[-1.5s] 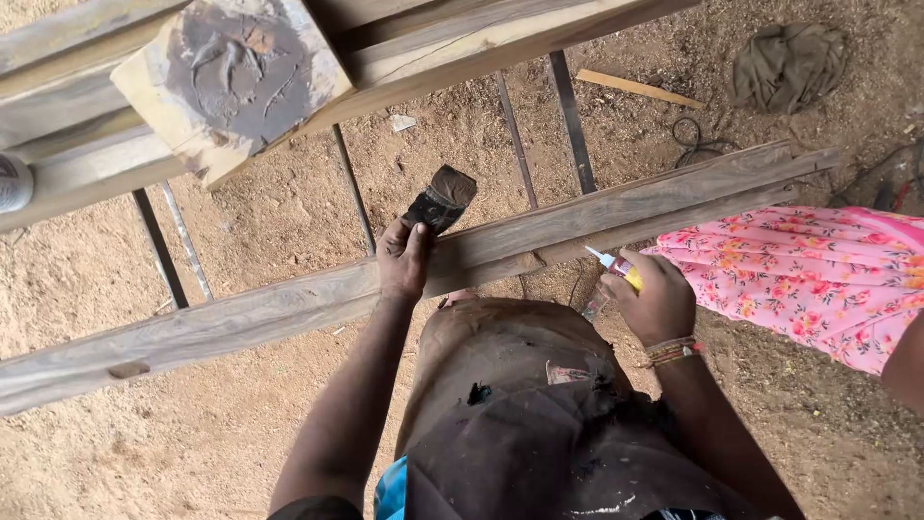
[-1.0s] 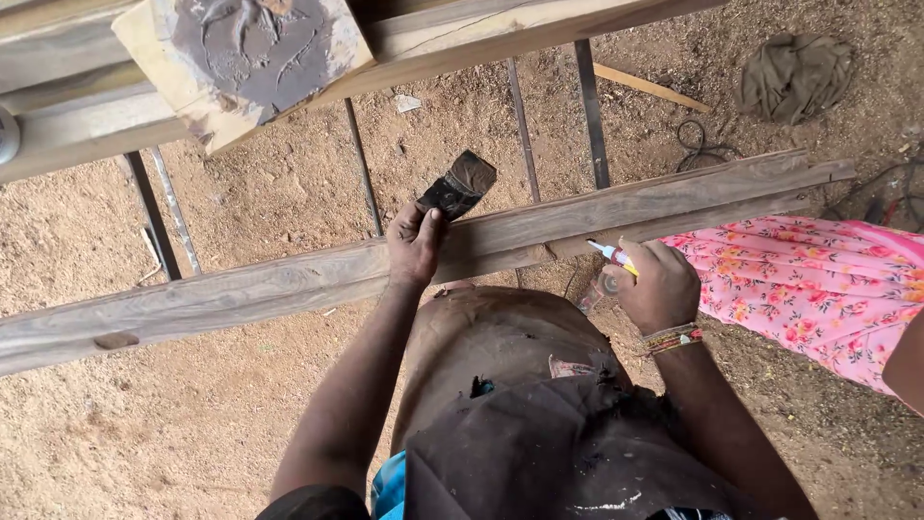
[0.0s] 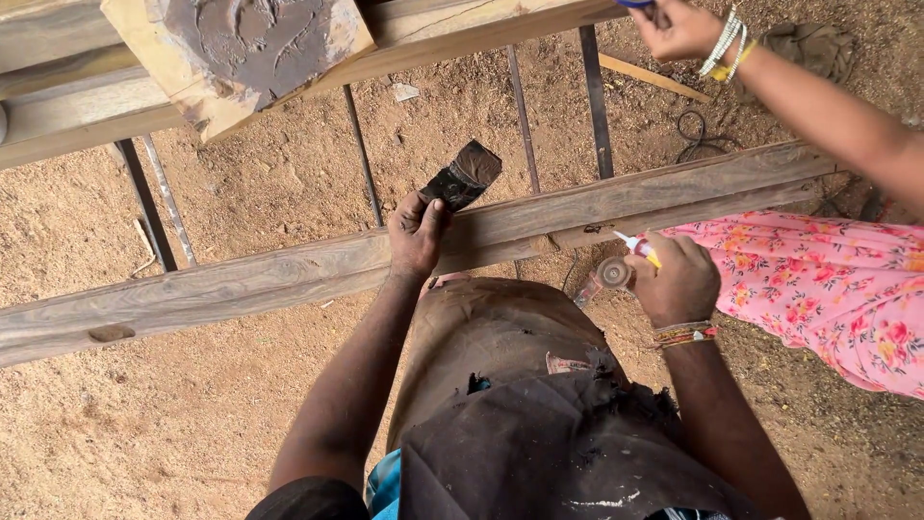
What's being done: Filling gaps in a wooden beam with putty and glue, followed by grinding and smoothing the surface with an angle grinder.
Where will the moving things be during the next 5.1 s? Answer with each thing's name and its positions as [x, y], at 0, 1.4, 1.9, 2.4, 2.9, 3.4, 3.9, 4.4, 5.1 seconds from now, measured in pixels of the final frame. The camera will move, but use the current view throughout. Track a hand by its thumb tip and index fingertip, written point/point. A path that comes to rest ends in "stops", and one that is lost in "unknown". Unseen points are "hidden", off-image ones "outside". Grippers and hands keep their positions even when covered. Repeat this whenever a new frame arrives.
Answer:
small glue bottle with white nozzle: [644, 250] [650, 238] [644, 239] [649, 245] [635, 240] stops

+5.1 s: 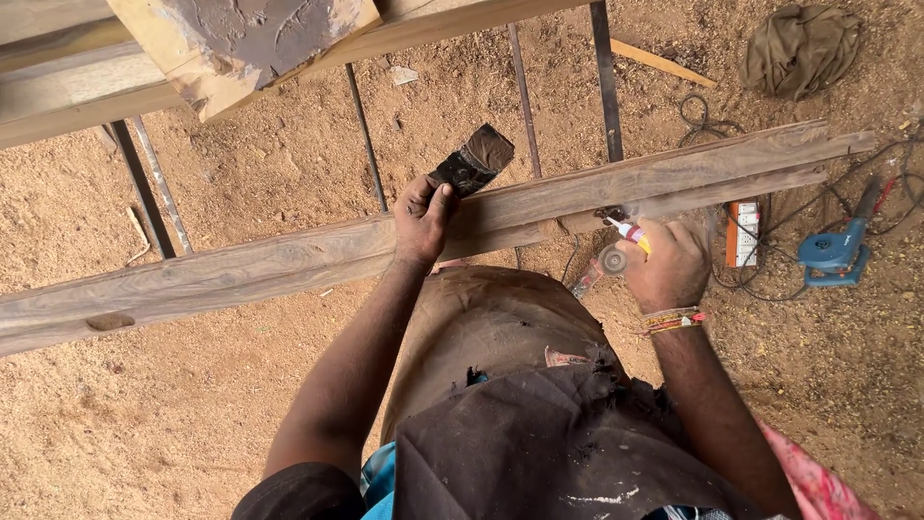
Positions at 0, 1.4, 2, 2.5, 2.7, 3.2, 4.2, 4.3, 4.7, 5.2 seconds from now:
black putty scraper blade: [474, 162] [475, 163] [464, 206] [465, 211] [466, 210] [471, 205] outside outside stops
small glue bottle with white nozzle: [634, 235] [623, 232] [654, 230] [657, 229] [659, 227] [703, 221] [715, 219] [714, 221] [726, 183] [732, 174]
left hand: [447, 186]/[448, 197] [448, 187]/[447, 200] [443, 225]/[448, 235] [439, 223]/[440, 245] [439, 225]/[439, 243] [448, 229]/[449, 242] [304, 19]/[322, 49] [332, 54]/[351, 77] [513, 275]/[506, 253] [548, 281]/[528, 230]
right hand: [623, 243]/[644, 223] [610, 239]/[630, 219] [645, 240]/[669, 221] [643, 236]/[668, 216] [644, 234]/[669, 214] [691, 226]/[706, 213] [710, 217]/[731, 216] [704, 217]/[731, 215] [713, 188]/[750, 177] [710, 204]/[765, 189]

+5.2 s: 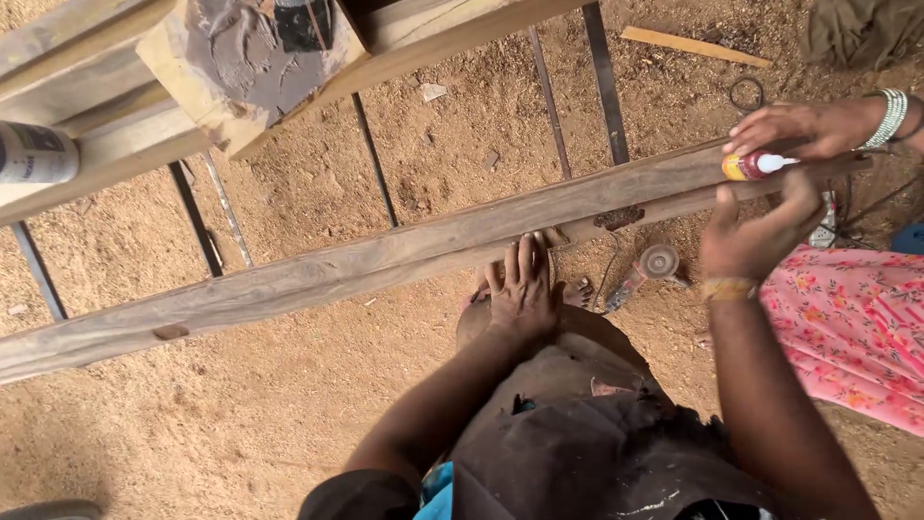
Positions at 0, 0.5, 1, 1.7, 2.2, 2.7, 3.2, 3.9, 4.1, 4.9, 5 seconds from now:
black putty scraper blade: [303, 19] [303, 19] [303, 19] [303, 19] [275, 5] [569, 207] [644, 229] [648, 240] [577, 249] [656, 239] [629, 243]
left hand: [561, 288]/[537, 238] [648, 266]/[587, 219] [523, 306]/[499, 267] [385, 182]/[359, 154] [319, 35]/[246, 23] [554, 246]/[544, 185] [485, 250]/[477, 200] [471, 233]/[467, 198] stops
right hand: [729, 200]/[789, 179] [652, 264]/[682, 236] [557, 269]/[566, 226] [579, 283]/[585, 244] [570, 280]/[576, 248] [619, 258]/[611, 232] [645, 234]/[642, 218] [633, 240]/[637, 230] [572, 259]/[585, 239] [652, 238]/[654, 219] [615, 243]/[625, 234]

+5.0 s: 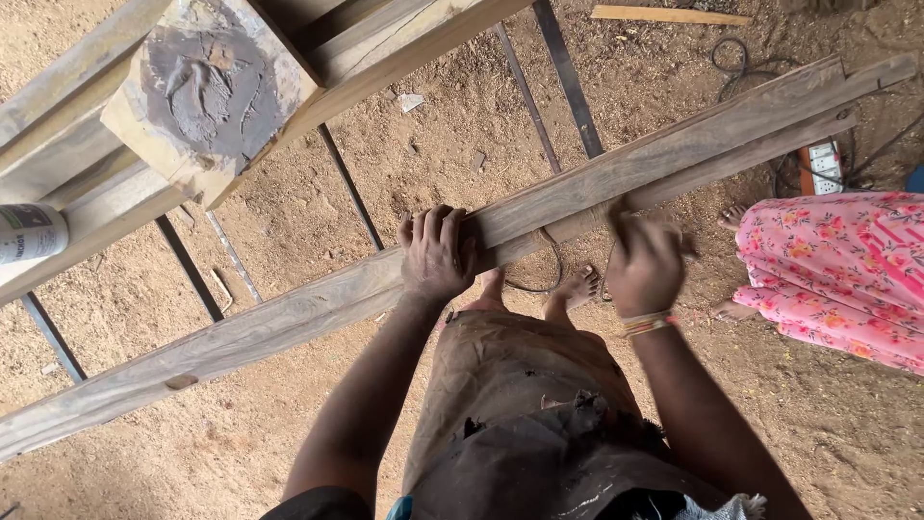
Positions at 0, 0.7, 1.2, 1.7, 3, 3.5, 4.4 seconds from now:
black putty scraper blade: [630, 225] [558, 248] [558, 247] [465, 198] [427, 200] stops
small glue bottle with white nozzle: hidden hidden outside [923, 196] [610, 247] [634, 237] [634, 232]
left hand: [471, 241]/[458, 208] [472, 240]/[459, 206] [517, 263]/[514, 252] [447, 230]/[443, 231] [415, 232]/[411, 232] stops
right hand: [616, 227]/[624, 216] [560, 252]/[570, 235] [558, 265]/[558, 259] [838, 191]/[919, 169] [605, 244]/[630, 244] [627, 236]/[651, 240] [625, 230]/[654, 235]

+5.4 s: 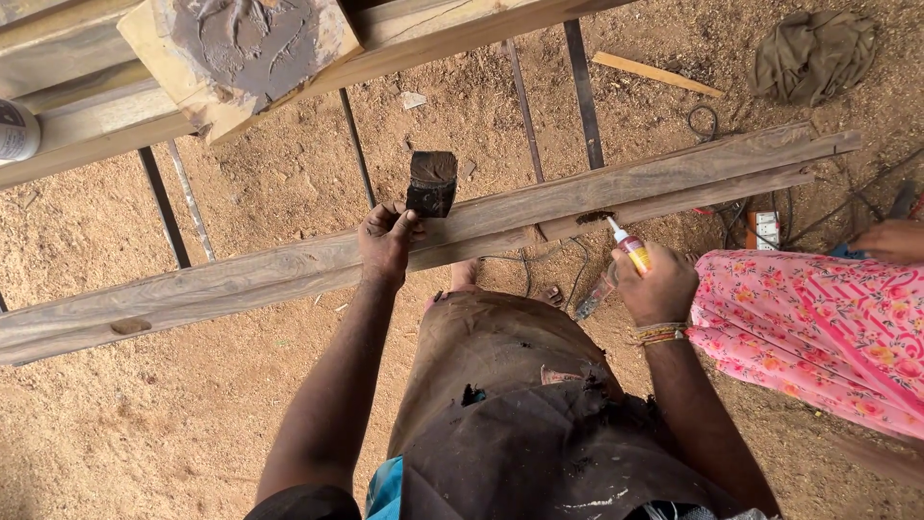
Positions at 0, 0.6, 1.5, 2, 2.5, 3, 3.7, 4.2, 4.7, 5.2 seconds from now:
black putty scraper blade: [432, 185] [432, 185] [347, 131] [269, 79] [398, 7] outside stops
small glue bottle with white nozzle: [631, 250] [621, 252] [503, 45] [487, 22] outside stops
left hand: [413, 211]/[408, 210] [414, 212]/[411, 212] [377, 173]/[375, 178] [322, 134]/[323, 134] [421, 69]/[415, 72] [415, 71]/[412, 72] [446, 124]/[445, 129] [510, 325]/[508, 303] [466, 243]/[511, 247] [479, 252]/[515, 257]
right hand: [613, 254]/[635, 262] [606, 255]/[625, 263] [496, 46]/[510, 36] [481, 47]/outside [578, 207]/[603, 181] [663, 255]/[669, 246] [593, 291]/[603, 277] [593, 319]/[585, 332] [505, 276]/[511, 248] [534, 281]/[543, 253]

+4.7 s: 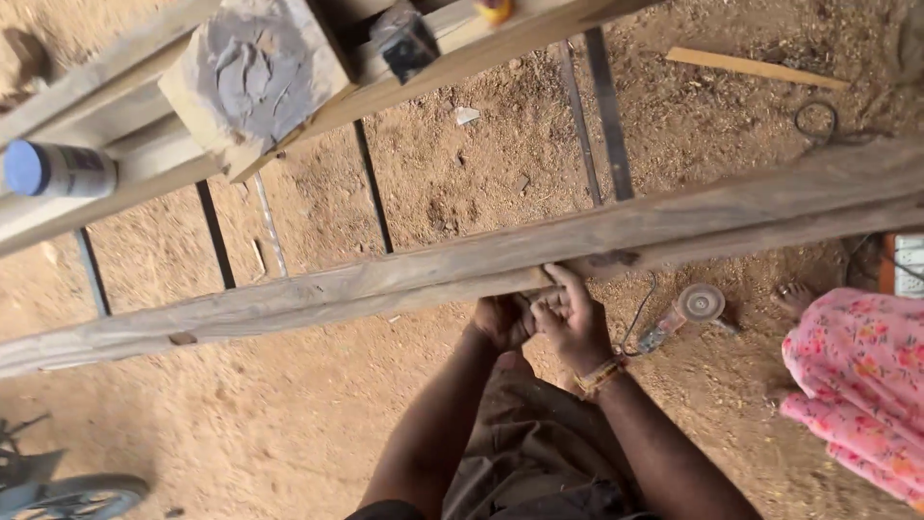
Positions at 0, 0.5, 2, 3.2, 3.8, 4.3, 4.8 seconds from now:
long wooden beam: [397, 282] [397, 282] [397, 282] [388, 257] stops
left hand: [499, 263]/[548, 268] [516, 272]/[554, 279] [516, 290]/[503, 216] [487, 248]/[502, 185] [453, 129]/[453, 108] [524, 183]/[514, 167] [517, 175]/[504, 172]
right hand: [537, 302]/[545, 271] [567, 310]/[580, 278] [736, 270]/[737, 279] [668, 161]/[658, 154] [686, 145]/[690, 134] outside [659, 168]/[660, 164]

